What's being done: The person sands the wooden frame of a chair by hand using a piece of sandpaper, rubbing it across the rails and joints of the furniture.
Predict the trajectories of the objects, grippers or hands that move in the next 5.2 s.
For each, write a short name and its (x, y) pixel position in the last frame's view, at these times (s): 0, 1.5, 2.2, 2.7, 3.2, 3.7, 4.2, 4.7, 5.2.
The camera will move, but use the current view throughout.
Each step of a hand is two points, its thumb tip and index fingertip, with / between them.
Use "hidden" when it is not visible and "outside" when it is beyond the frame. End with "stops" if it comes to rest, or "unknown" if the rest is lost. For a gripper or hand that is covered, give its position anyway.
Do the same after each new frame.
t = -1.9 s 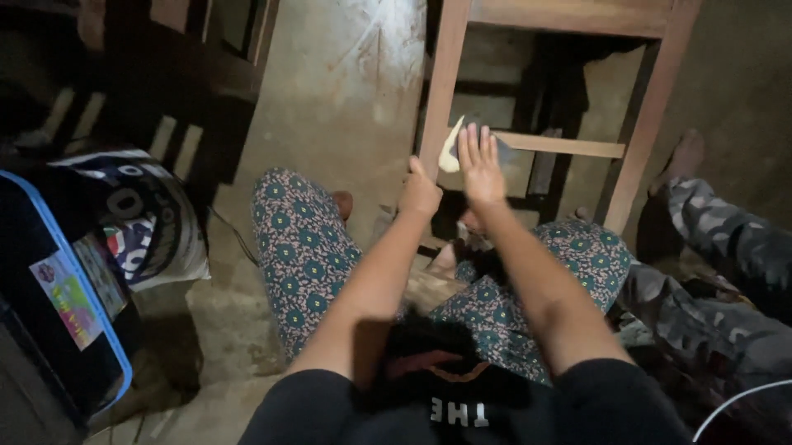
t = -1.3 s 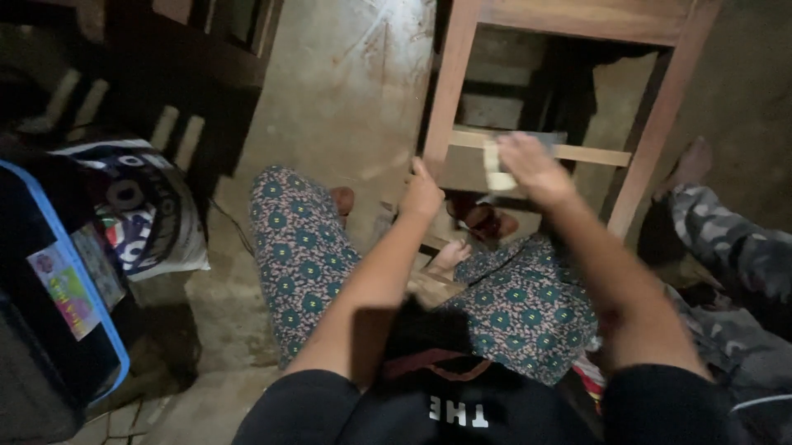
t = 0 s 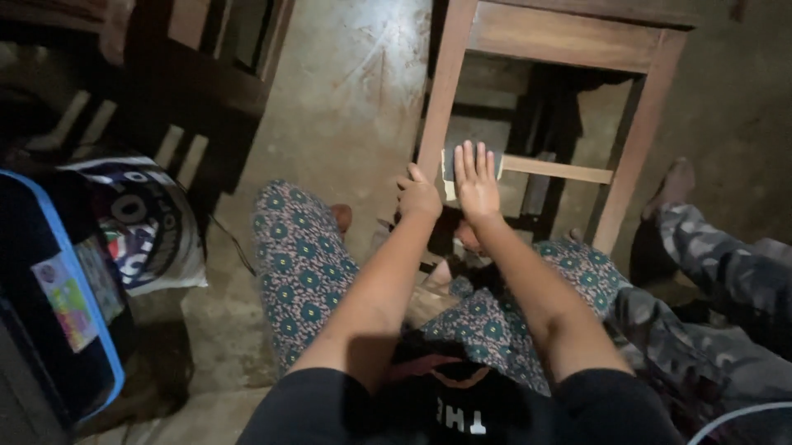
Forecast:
dark grey sandpaper sheet: (470, 171) (476, 162) (523, 170) (524, 176) (543, 177) (540, 178) (541, 179) (545, 171) (523, 180)
right hand: (471, 175)/(459, 148) (463, 169)/(457, 140) (504, 168)/(505, 144) (505, 175)/(502, 153) (524, 172)/(526, 154) (521, 176)/(522, 155) (522, 175)/(523, 152) (520, 169)/(519, 146) (499, 186)/(497, 158)

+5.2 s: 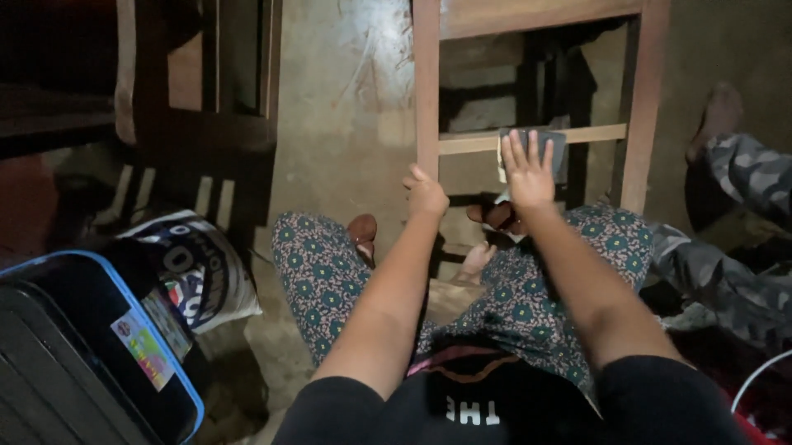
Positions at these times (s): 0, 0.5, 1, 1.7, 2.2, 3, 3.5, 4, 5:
dark grey sandpaper sheet: (532, 156) (547, 152) (540, 152) (468, 163) (464, 155) (481, 165) (474, 159) (461, 165) (458, 165)
left hand: (434, 202)/(409, 169) (436, 202)/(406, 168) (435, 201)/(406, 168) (432, 201)/(403, 169) (432, 199)/(402, 170) (431, 199)/(402, 168) (432, 201)/(403, 168) (438, 196)/(401, 169) (422, 170)/(398, 170)
right hand: (509, 167)/(500, 139) (522, 161)/(522, 134) (516, 158)/(515, 130) (459, 170)/(449, 146) (453, 168)/(448, 144) (470, 167)/(467, 143) (458, 167)/(451, 143) (440, 178)/(434, 152) (446, 176)/(433, 152)

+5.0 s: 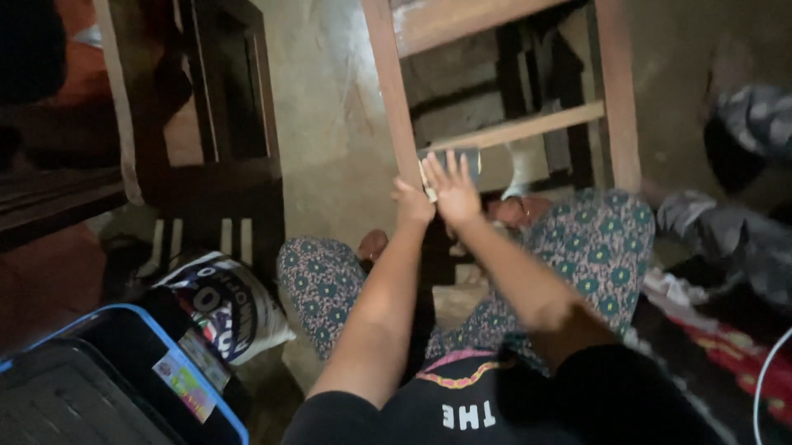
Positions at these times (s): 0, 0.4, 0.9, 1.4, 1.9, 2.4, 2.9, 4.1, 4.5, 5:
dark grey sandpaper sheet: (450, 171) (447, 168) (448, 170) (449, 172) (448, 172) (450, 172) (486, 176) (467, 196) (468, 181) (472, 185)
left hand: (410, 182)/(390, 186) (425, 208)/(393, 185) (424, 207)/(390, 182) (426, 207)/(390, 181) (421, 209)/(390, 183) (429, 204)/(391, 184) (429, 172)/(408, 164) (452, 184)/(448, 181) (446, 189)/(440, 178) (447, 196)/(442, 188)
right hand: (440, 183)/(423, 163) (459, 167)/(444, 141) (454, 168)/(440, 145) (435, 178)/(421, 159) (436, 179)/(424, 159) (434, 180)/(421, 158) (488, 166)/(499, 154) (482, 177)/(502, 153) (453, 183)/(471, 201) (447, 187)/(463, 191)

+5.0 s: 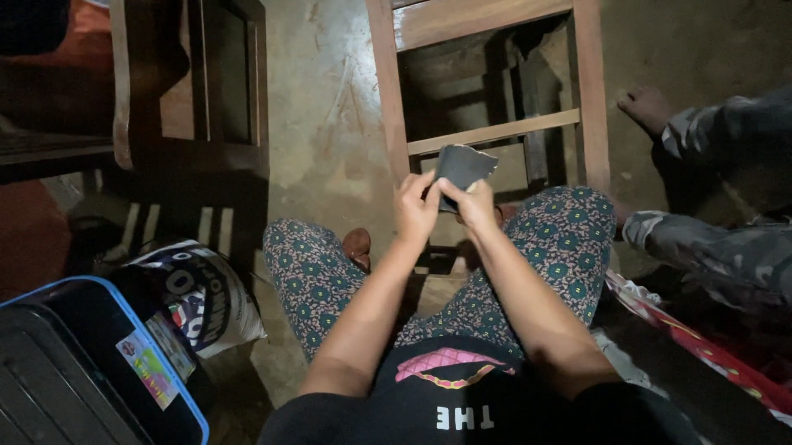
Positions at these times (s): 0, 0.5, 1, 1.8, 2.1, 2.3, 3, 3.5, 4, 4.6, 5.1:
dark grey sandpaper sheet: (463, 172) (460, 146) (457, 142) (425, 141) (486, 132) (425, 143) (505, 128) (485, 128) (485, 130) (423, 142) (427, 145)
left hand: (439, 180)/(435, 172) (417, 199)/(383, 161) (415, 200)/(382, 161) (421, 203)/(388, 166) (419, 203)/(385, 162) (421, 203)/(387, 169) (418, 202)/(385, 164) (419, 202)/(383, 164) (417, 203)/(384, 164) (407, 185)/(396, 136) (414, 193)/(393, 137)
right hand: (439, 173)/(454, 179) (437, 155)/(462, 158) (435, 151)/(461, 155) (425, 149)/(442, 155) (472, 141)/(491, 146) (419, 151)/(436, 150) (489, 141)/(511, 142) (479, 143)/(500, 139) (472, 142)/(493, 144) (424, 158)/(442, 159) (427, 153)/(442, 149)

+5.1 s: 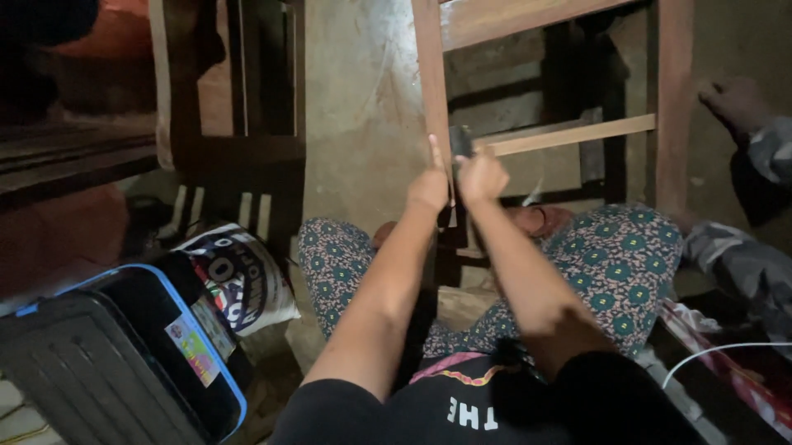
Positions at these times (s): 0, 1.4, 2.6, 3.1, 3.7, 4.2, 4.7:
dark grey sandpaper sheet: (462, 145) (452, 150) (545, 129) (547, 128) (529, 145) (525, 156) (469, 174)
light unfinished wooden chair: (552, 75) (546, 80) (554, 78) (554, 78) (541, 73) (529, 77) (523, 85)
left hand: (445, 198)/(426, 138) (450, 201)/(427, 137) (449, 202)/(426, 138) (451, 205)/(428, 139) (466, 198)/(424, 137) (425, 189)/(402, 135) (470, 173)/(463, 172)
right hand: (461, 154)/(478, 149) (459, 160)/(478, 159) (521, 143)/(540, 147) (525, 139)/(548, 147) (516, 130)/(517, 140) (526, 170)/(519, 169) (459, 180)/(472, 173)

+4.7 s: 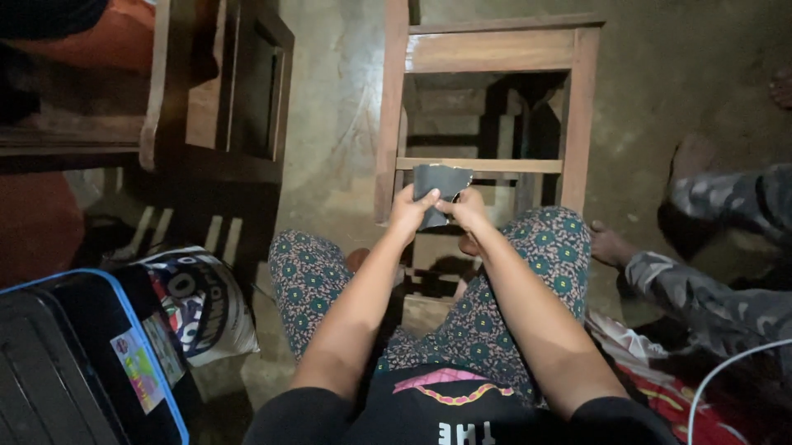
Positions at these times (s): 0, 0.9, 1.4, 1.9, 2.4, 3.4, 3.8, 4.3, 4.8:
dark grey sandpaper sheet: (439, 189) (398, 161) (393, 202) (395, 201) (434, 223) (458, 169) (481, 156) (489, 156) (479, 161)
light unfinished wooden chair: (485, 112) (491, 109) (481, 112) (479, 111) (508, 96) (527, 112) (527, 111) (522, 113) (521, 114)
left hand: (440, 186)/(434, 187) (412, 185)/(398, 148) (415, 206)/(373, 193) (413, 209)/(380, 195) (447, 236)/(420, 209) (455, 192)/(467, 175) (481, 183)/(491, 163) (479, 181)/(493, 164) (473, 187)/(484, 171)
right hand: (430, 195)/(442, 191) (507, 148)/(520, 130) (514, 161)/(530, 136) (500, 154)/(527, 144) (497, 148)/(511, 151) (533, 145)/(555, 161) (535, 142)/(551, 159) stops

